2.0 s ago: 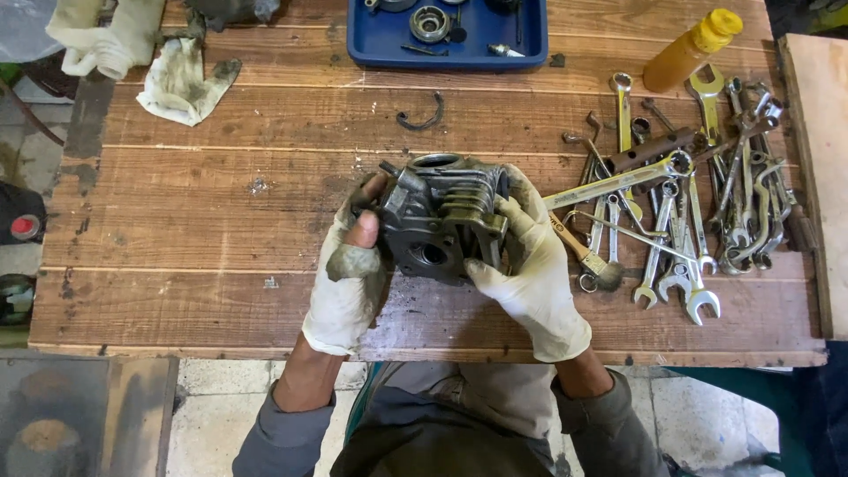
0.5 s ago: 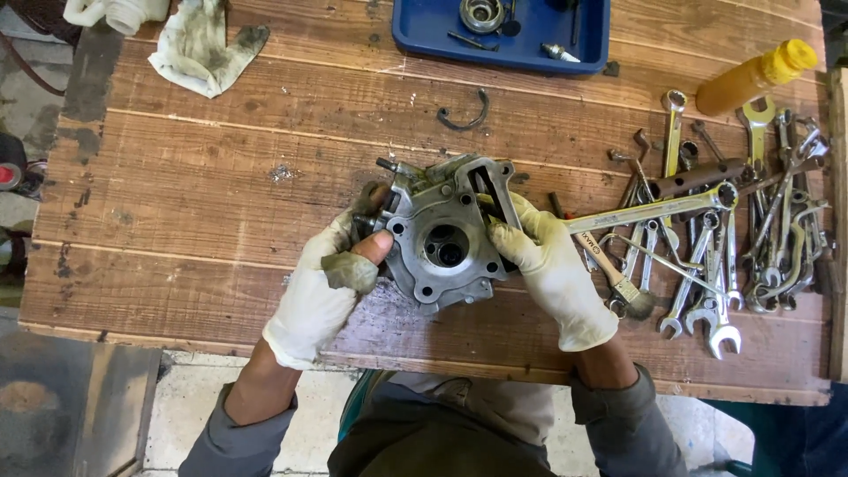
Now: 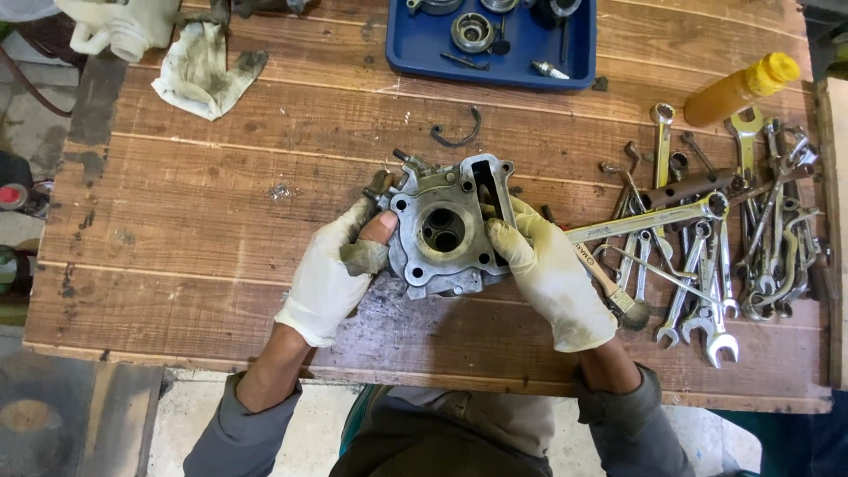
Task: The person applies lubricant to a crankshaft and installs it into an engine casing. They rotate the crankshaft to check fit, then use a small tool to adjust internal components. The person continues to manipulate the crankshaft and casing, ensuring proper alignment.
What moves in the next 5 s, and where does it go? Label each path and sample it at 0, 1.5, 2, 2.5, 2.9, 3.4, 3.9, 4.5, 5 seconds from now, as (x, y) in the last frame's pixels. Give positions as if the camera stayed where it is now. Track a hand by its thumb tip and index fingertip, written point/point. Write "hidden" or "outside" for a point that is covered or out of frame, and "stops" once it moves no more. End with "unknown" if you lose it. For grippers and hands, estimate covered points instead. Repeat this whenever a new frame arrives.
grey metal cylinder head: (445, 225) (466, 261) (464, 265) (463, 263) (463, 262) (465, 259) (465, 262) (472, 247) (461, 220)
left hand: (399, 218)/(394, 194) (424, 295)/(385, 256) (422, 303)/(384, 265) (421, 296)/(384, 255) (421, 297)/(381, 252) (423, 292)/(379, 242) (422, 296)/(385, 252) (430, 273)/(390, 216) (427, 221)/(398, 162)
right hand: (472, 223)/(473, 210) (519, 290)/(501, 243) (516, 298)/(499, 248) (515, 297)/(501, 240) (515, 292)/(495, 250) (518, 288)/(501, 244) (517, 291)/(498, 259) (515, 272)/(509, 251) (512, 264)/(491, 221)

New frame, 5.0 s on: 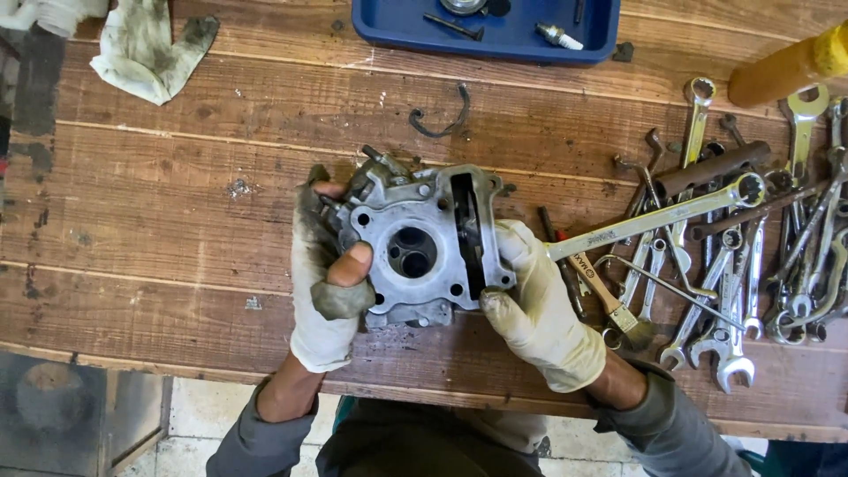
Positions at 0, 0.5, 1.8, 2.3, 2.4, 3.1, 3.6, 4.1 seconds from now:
grey metal cylinder head: (425, 245) (427, 246) (428, 280) (431, 282) (431, 281) (422, 244) (471, 259) (473, 258)
left hand: (385, 246)/(349, 178) (389, 271)/(340, 186) (392, 311)/(348, 230) (402, 323)/(359, 241) (399, 320)/(359, 239) (400, 252)/(356, 181) (435, 253)/(396, 186) (396, 189)/(410, 154)
right hand: (480, 302)/(467, 240) (527, 260)/(501, 237) (460, 264)/(468, 245) (477, 269)/(484, 241) (473, 270)/(483, 240) (471, 255)/(475, 246) (501, 264)/(505, 245) (499, 264)/(508, 248)

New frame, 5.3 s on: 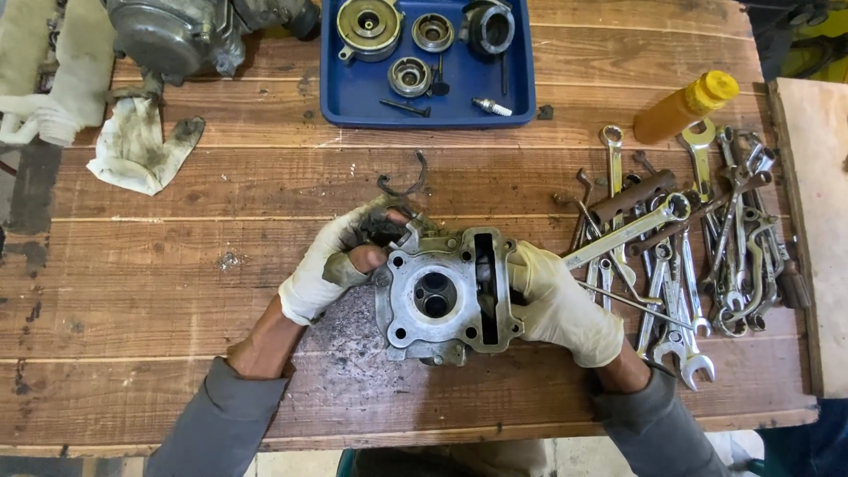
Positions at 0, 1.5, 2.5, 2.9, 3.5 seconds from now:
left hand: (388, 252)/(403, 215) (394, 258)/(401, 198) (395, 222)/(407, 203) (414, 97)/(411, 90) (455, 73)/(446, 70)
right hand: (484, 302)/(488, 291) (468, 294)/(478, 289) (540, 298)/(535, 237) (476, 374)/(460, 278) (486, 369)/(459, 278)

